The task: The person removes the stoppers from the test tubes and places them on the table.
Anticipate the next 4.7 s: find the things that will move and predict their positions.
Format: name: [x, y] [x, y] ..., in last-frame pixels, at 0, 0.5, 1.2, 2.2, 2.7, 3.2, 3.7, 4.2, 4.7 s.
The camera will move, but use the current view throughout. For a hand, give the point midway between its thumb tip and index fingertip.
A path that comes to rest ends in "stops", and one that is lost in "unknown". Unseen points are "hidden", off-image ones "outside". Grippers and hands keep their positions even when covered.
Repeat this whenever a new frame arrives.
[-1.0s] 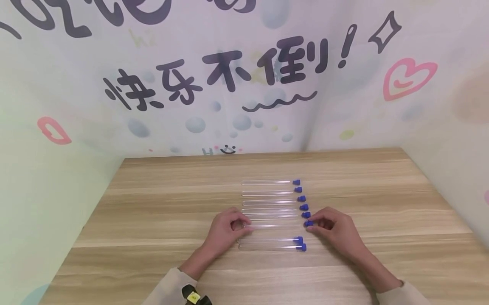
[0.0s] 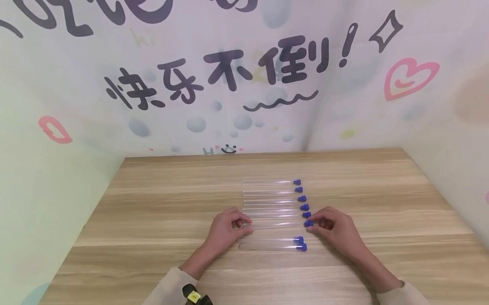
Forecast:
left hand: [251, 226] [252, 226] [251, 226] [251, 224] [251, 226] [250, 232] [251, 236] [252, 240] [252, 242]

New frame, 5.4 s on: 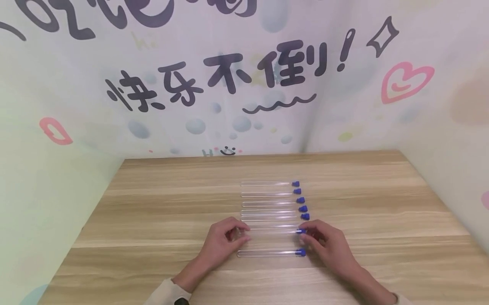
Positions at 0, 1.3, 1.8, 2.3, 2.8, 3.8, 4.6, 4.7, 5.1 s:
blue stopper: [301, 231] [303, 234] [305, 235] [305, 231] [305, 230] [307, 234] [315, 224] [314, 224] [308, 231]
right hand: [300, 234] [300, 236] [302, 235] [302, 234] [301, 233] [305, 236] [314, 225] [313, 225] [309, 232]

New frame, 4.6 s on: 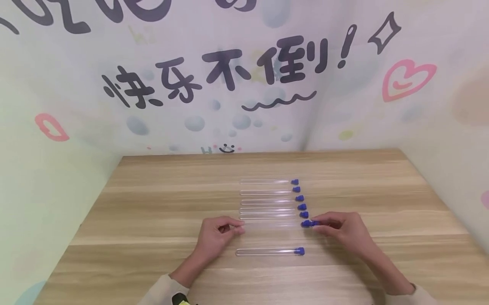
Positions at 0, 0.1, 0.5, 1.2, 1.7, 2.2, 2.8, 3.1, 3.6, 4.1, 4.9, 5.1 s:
blue stopper: [314, 223] [313, 223] [307, 230] stops
left hand: [243, 227] [243, 229] [246, 231] [249, 232] [250, 235] [251, 233] [245, 239] [246, 246] [247, 253] stops
right hand: [313, 224] [312, 224] [308, 231] [306, 233] [305, 232] [306, 230] [303, 245] [299, 251] [297, 254] [298, 251] [301, 247] [301, 247]

